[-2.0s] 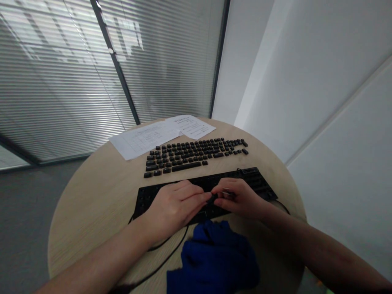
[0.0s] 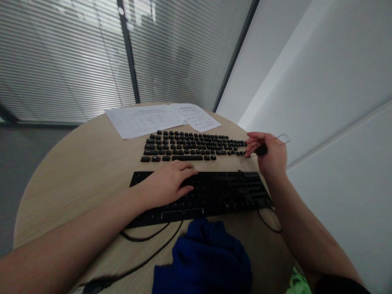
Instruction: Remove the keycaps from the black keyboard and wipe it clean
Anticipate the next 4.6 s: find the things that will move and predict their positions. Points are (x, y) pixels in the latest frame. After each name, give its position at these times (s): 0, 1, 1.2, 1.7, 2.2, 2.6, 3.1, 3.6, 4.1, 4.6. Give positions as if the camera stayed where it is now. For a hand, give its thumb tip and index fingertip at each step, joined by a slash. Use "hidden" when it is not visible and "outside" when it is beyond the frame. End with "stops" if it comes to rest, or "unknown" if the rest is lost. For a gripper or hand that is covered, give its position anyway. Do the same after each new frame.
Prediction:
wire keycap puller: (262, 150) (250, 189) (247, 193) (242, 192) (241, 199) (244, 200) (250, 192) (242, 193) (243, 197) (246, 198)
black keycap: hidden (230, 206) (230, 206) (230, 206) (230, 206) (234, 207) (230, 197) (223, 202) (220, 211) (221, 209)
right hand: (267, 133)/(246, 136) (252, 186)/(244, 190) (242, 189)/(239, 195) (232, 196)/(233, 201) (227, 208)/(232, 211) (239, 200)/(236, 207) (256, 179)/(245, 191) (240, 182)/(237, 193) (237, 188)/(234, 199) (243, 181)/(240, 197)

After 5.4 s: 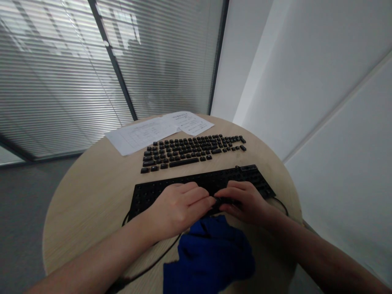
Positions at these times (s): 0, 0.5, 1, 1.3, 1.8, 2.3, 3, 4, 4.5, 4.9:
wire keycap puller: (229, 201) (236, 172) (246, 166) (252, 162) (264, 154) (250, 172) (248, 172) (277, 161) (270, 169) (249, 184)
black keycap: (216, 200) (223, 171) (216, 157) stops
left hand: (211, 205)/(215, 202) (199, 194)/(203, 176) (197, 195)/(201, 179) (197, 195)/(201, 179) (197, 193)/(201, 178) (197, 192)/(202, 176) (206, 194)/(207, 173) (209, 204)/(212, 180) stops
right hand: (218, 209)/(215, 199) (226, 174)/(227, 172) (218, 160)/(218, 158) (217, 159)/(216, 157) (268, 137)/(250, 142) (247, 173)/(240, 168) (242, 175)/(239, 170) (285, 156)/(274, 161) (268, 164)/(260, 171) (245, 184)/(245, 189)

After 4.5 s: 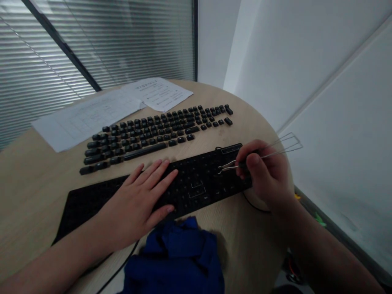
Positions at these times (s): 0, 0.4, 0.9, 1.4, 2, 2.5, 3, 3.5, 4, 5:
wire keycap puller: (251, 160) (222, 183) (221, 184) (218, 190) (220, 191) (229, 176) (218, 191) (215, 196) (223, 189) (195, 152)
black keycap: hidden hidden (203, 205) (203, 205) (203, 205) (203, 191) (193, 212) (192, 215) (159, 216) (171, 165)
left hand: (173, 206)/(177, 172) (175, 204)/(179, 172) (178, 203)/(180, 173) (180, 204)/(181, 173) (179, 204)/(180, 173) (177, 204)/(181, 173) (183, 223)/(189, 219) (181, 226)/(179, 227) (146, 223)/(158, 217) (140, 196)/(148, 179)
right hand: (247, 155)/(238, 163) (214, 186)/(217, 188) (214, 185)/(214, 190) (208, 202)/(212, 205) (213, 200)/(216, 202) (228, 178)/(225, 181) (219, 196)/(211, 198) (214, 194)/(210, 200) (217, 172)/(220, 196) (180, 164)/(178, 159)

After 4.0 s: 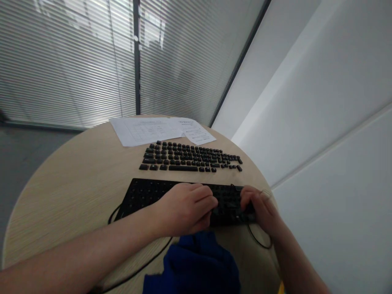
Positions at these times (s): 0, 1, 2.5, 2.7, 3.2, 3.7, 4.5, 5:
wire keycap puller: (250, 205) (229, 179) (245, 165) (251, 168) (246, 190) (234, 203) (234, 205) (235, 208)
black keyboard: (192, 205) (192, 205) (192, 205) (185, 203) (179, 203) stops
black keycap: (216, 207) (217, 181) (222, 170) stops
left hand: (210, 208)/(214, 208) (205, 191)/(213, 183) (194, 216)/(205, 200) (191, 216)/(200, 200) (191, 210)/(196, 199) (199, 220)/(207, 194) stops
right hand: (252, 192)/(244, 212) (217, 183)/(214, 180) (254, 149)/(236, 152) (258, 152)/(240, 160) (248, 189)/(239, 188) (231, 204)/(228, 208) (228, 207)/(228, 211) (226, 214)/(228, 215)

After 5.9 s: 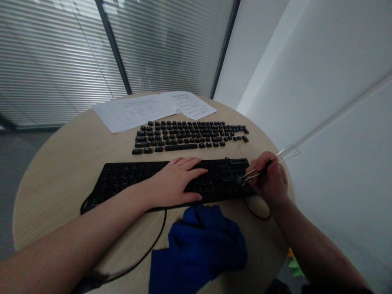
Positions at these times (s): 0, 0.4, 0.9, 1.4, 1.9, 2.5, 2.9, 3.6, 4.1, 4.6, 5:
wire keycap puller: (265, 167) (245, 170) (235, 174) (245, 174) (249, 177) (239, 186) (239, 188) hidden hidden (271, 139) (255, 164)
black keycap: (240, 181) (222, 184) (220, 194) (212, 182) (213, 179) (223, 186) (224, 189) (230, 138) (226, 142) stops
left hand: (199, 198)/(206, 171) (211, 188)/(218, 182) (216, 196)/(218, 196) (204, 180)/(211, 178) (206, 177)/(212, 174) (219, 191)/(219, 189) (221, 195)/(219, 195) (202, 184)/(197, 185) (202, 184)/(201, 186) (205, 192)/(205, 188) (203, 198)/(212, 188)
right hand: (271, 164)/(257, 173) (244, 169)/(235, 175) (238, 170)/(229, 179) (240, 169)/(240, 177) (251, 162)/(240, 183) (221, 193)/(222, 191) (222, 199)/(221, 193) (232, 142)/(231, 141) (229, 145)/(226, 141) (281, 124)/(257, 132) (254, 164)/(249, 164)

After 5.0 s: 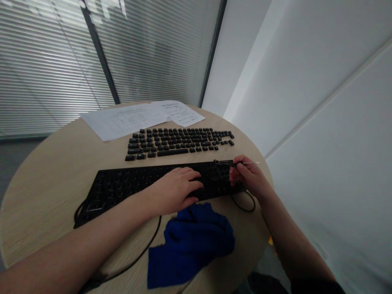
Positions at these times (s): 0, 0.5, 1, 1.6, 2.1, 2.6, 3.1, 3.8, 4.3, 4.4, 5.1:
wire keycap puller: (238, 164) (238, 175) (234, 178) (233, 178) (232, 181) (234, 178) (237, 175) (230, 181) (232, 181) (236, 179) (227, 187)
black keycap: hidden (221, 188) (221, 188) (221, 188) (221, 188) (221, 188) (216, 183) (214, 195) (213, 198) (210, 191) (216, 190)
left hand: (195, 199)/(203, 189) (194, 200)/(202, 185) (194, 201)/(202, 185) (195, 201)/(202, 185) (195, 201)/(202, 185) (195, 201)/(202, 185) (201, 197)/(209, 183) (210, 198)/(211, 199) (209, 200)/(211, 199) (207, 192)/(211, 192) (213, 192)/(213, 192)
right hand: (237, 164)/(234, 164) (241, 167)/(234, 176) (236, 169)/(229, 179) (235, 173)/(229, 183) (231, 178)/(227, 187) unknown

